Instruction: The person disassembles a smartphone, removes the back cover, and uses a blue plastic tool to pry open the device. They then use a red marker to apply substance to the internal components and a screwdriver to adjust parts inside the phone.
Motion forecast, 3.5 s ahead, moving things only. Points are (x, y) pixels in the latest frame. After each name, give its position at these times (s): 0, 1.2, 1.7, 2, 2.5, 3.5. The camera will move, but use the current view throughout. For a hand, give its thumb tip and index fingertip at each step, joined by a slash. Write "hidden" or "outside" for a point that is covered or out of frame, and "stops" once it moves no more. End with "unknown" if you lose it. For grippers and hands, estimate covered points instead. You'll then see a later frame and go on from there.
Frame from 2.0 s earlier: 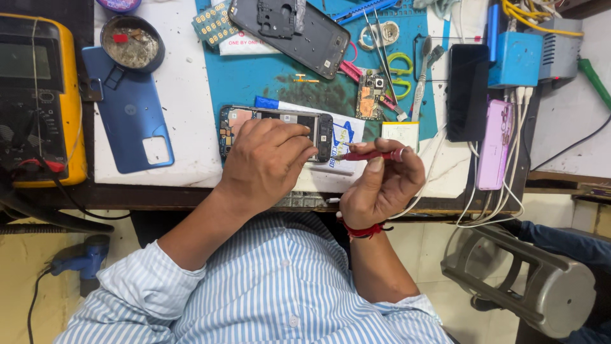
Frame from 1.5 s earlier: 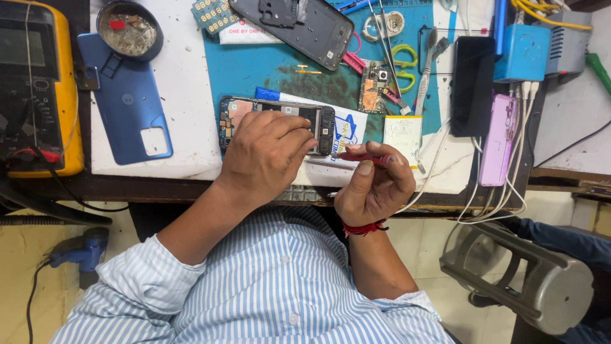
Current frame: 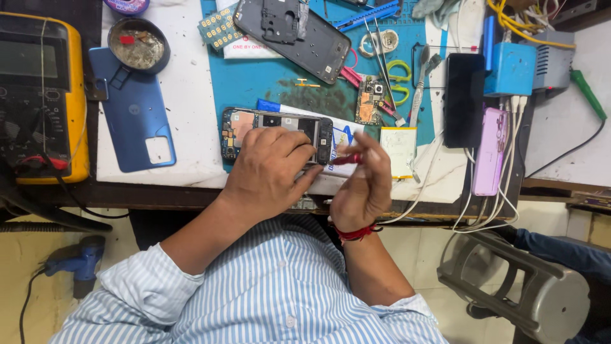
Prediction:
red precision screwdriver: (346, 160) (360, 161) (340, 167) (335, 165) (339, 164) (350, 156)
left hand: (316, 172)/(311, 150) (309, 161)/(310, 152) (309, 159)/(308, 150) (309, 159)/(303, 155) (309, 160)/(306, 152) (307, 166)/(310, 152)
right hand: (358, 167)/(369, 154) (371, 166)/(396, 156) (345, 173)/(355, 164) (338, 168)/(347, 161) (345, 171)/(352, 160) (367, 161)/(384, 145)

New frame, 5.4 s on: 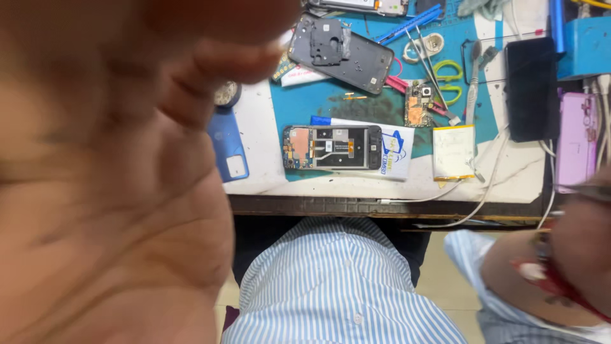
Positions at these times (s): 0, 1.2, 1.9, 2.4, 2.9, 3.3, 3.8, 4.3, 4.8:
opened smartphone with exposed internals: (332, 147) (331, 149) (333, 145) (331, 147) (328, 145) (344, 164) (336, 166) (335, 164) (330, 153)
long metal tweezers: (427, 65) (427, 65) (428, 61) (480, 123) (463, 155) (494, 186) (475, 188) (476, 179) (426, 202)
left hand: (180, 216)/(96, 24) (366, 182)/(363, 129) (373, 171)/(358, 132) (368, 175)/(362, 130) (348, 154)/(364, 139) (332, 176)/(369, 158) (332, 176)/(369, 161) (332, 175)/(369, 162) (351, 159)/(363, 145)

